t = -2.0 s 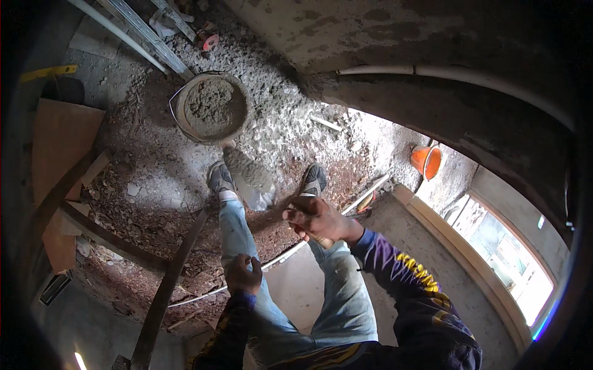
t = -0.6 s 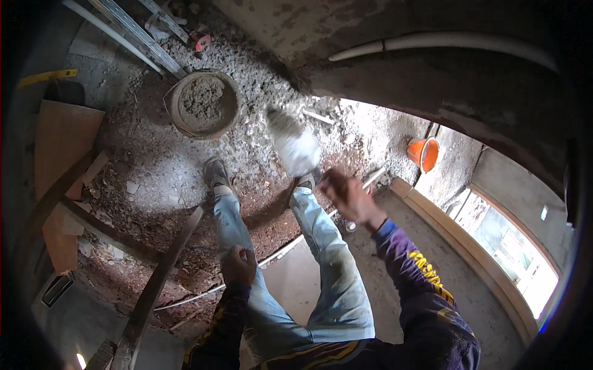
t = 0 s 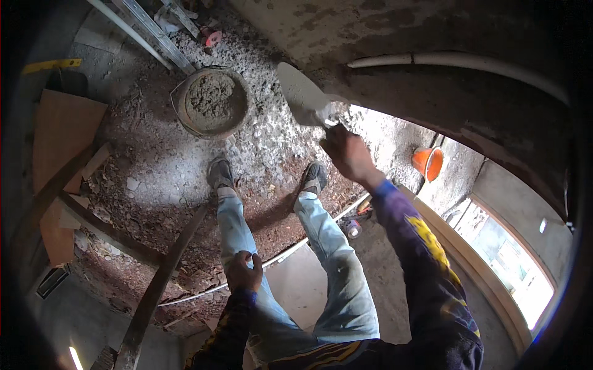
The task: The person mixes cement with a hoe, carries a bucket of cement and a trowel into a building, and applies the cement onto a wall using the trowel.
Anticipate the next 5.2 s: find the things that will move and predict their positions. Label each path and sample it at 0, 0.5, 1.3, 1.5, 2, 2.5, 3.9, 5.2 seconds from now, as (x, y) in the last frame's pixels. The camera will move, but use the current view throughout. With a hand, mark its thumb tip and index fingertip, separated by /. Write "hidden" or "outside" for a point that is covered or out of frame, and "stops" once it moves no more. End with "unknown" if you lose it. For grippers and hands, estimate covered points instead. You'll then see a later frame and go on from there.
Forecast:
pointed steel masonry trowel: (309, 103) (339, 95) (318, 110) (302, 117) (312, 95) (326, 96) (377, 81) (225, 113)
left hand: (254, 256)/(248, 258) (249, 257)/(245, 258) (251, 259)/(246, 260) (252, 260)/(247, 261) (260, 262)/(255, 262) (255, 259)/(251, 259) (230, 246)/(226, 247) (236, 276)/(229, 270)
right hand: (329, 143)/(334, 141) (345, 126)/(351, 121) (345, 150)/(346, 150) (316, 143)/(322, 144) (321, 112)/(326, 115) (337, 120)/(341, 121) (414, 141)/(412, 148) (236, 128)/(240, 127)

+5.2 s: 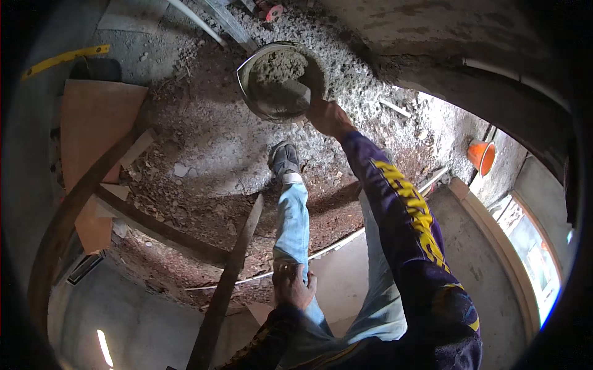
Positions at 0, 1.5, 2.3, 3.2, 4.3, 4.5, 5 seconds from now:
pointed steel masonry trowel: (296, 94) (437, 92) (464, 89) (483, 110) (409, 189) (499, 126) (305, 77)
left hand: (309, 273)/(302, 267) (340, 258)/(330, 257) (331, 259)/(320, 258) (331, 258)/(321, 257) (330, 257)/(321, 257) (333, 259)/(322, 258) (322, 266)/(311, 259)
right hand: (310, 112)/(314, 111) (449, 142)/(447, 134) (466, 138)/(466, 137) (505, 191)/(496, 190) (452, 216)/(441, 202) (517, 209)/(510, 204) (317, 87)/(320, 88)

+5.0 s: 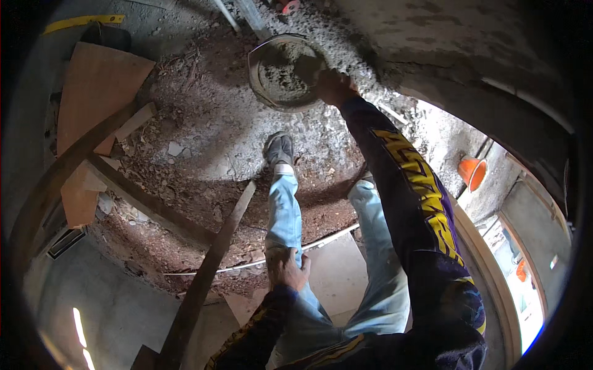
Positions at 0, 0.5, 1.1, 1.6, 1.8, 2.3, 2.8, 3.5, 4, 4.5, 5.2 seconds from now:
pointed steel masonry trowel: (311, 70) (302, 80) (386, 202) (460, 101) (432, 85) (469, 102) (423, 228) (487, 131) (477, 110) (501, 159) (486, 146)
left hand: (306, 257)/(297, 250) (300, 255)/(291, 251) (319, 243)/(308, 240) (322, 243)/(309, 241) (320, 246)/(307, 243) (315, 244)/(305, 243) (315, 239)/(302, 236) (318, 241)/(304, 236) (315, 242)/(303, 241) (308, 237)/(297, 234) (315, 242)/(305, 242)
right hand: (322, 82)/(325, 83) (317, 104)/(321, 102) (437, 231)/(421, 219) (462, 165)/(462, 154) (426, 129)/(431, 122) (463, 153)/(468, 146) (442, 281)/(441, 262) (484, 194)/(483, 186) (462, 163)/(468, 160) (488, 219)/(493, 213) (491, 211)/(488, 204)

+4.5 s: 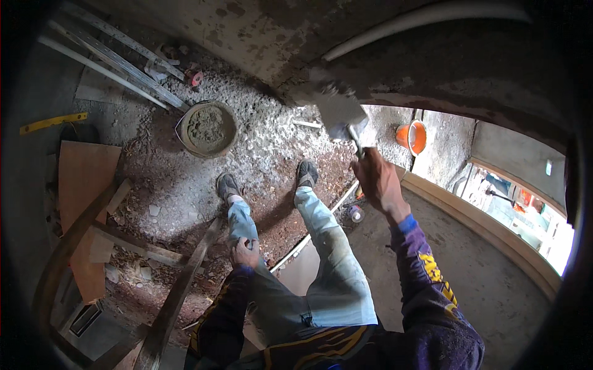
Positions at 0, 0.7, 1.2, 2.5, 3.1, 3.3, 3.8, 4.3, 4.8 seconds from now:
pointed steel masonry trowel: (343, 115) (311, 116) (344, 104) (321, 95) (358, 88) (375, 97) (285, 108) (302, 97) (341, 82)
left hand: (255, 240)/(249, 241) (260, 241)/(254, 244) (257, 242)/(250, 246) (261, 244)/(255, 248) (260, 243)/(255, 247) (260, 244)/(254, 246) (270, 253)/(263, 253) (273, 249)/(266, 250) (264, 245)/(258, 248)
right hand: (357, 165)/(365, 158) (343, 157)/(347, 154) (360, 152)/(367, 145) (321, 131)/(330, 123) (361, 139)/(366, 139) (370, 151)/(369, 151) (288, 127)/(294, 127) (305, 120)/(311, 121) (346, 125)/(353, 132)

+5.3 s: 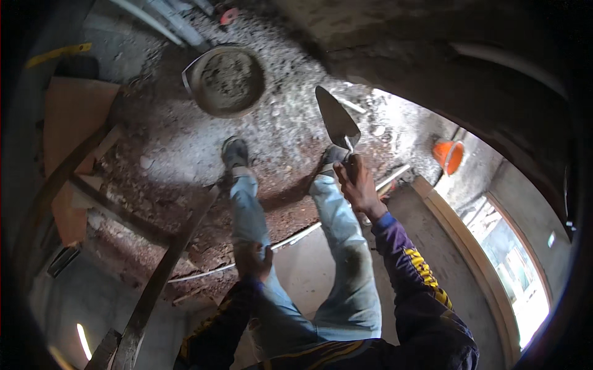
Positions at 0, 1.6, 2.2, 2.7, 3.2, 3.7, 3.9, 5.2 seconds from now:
pointed steel masonry trowel: (340, 125) (248, 90) (236, 93) (338, 192) (523, 192) (390, 84) (387, 71) (290, 269)
left hand: (269, 247)/(260, 246) (257, 252)/(245, 242) (260, 248)/(251, 246) (280, 280)/(273, 278) (281, 292)/(280, 290) (286, 285)/(282, 282) (279, 292)/(275, 288) (243, 293)/(244, 291)
right hand: (340, 163)/(347, 165) (261, 105)/(265, 102) (251, 123)/(259, 112) (364, 242)/(377, 226) (538, 235)/(523, 243) (381, 148)/(388, 139) (379, 125)/(385, 120) (374, 307)/(367, 281)

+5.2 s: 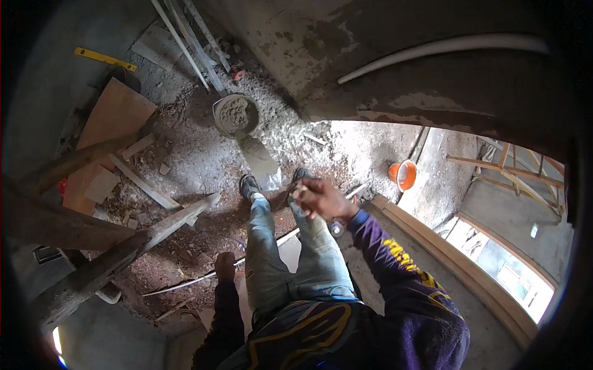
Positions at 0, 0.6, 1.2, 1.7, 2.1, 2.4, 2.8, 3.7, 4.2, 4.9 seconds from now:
pointed steel masonry trowel: (263, 165) (321, 117) (340, 121) (331, 115) (332, 105) (342, 111) (354, 132) (244, 121) (251, 123) (365, 111)
left hand: (231, 255)/(232, 255) (253, 249)/(252, 249) (246, 249)/(245, 248) (252, 257)/(251, 255) (250, 252)/(249, 251) (248, 249)/(247, 247) (249, 248)/(249, 249) (234, 238)/(223, 231) (229, 273)/(227, 272) (254, 266)/(252, 263)
right hand: (305, 193)/(302, 186) (332, 148)/(336, 145) (350, 164)/(356, 162) (360, 140)/(358, 148) (341, 134)/(343, 135) (356, 135)/(355, 144) (373, 156)/(369, 164) (251, 135)/(256, 132) (264, 145)/(270, 143) (388, 129)/(385, 141)

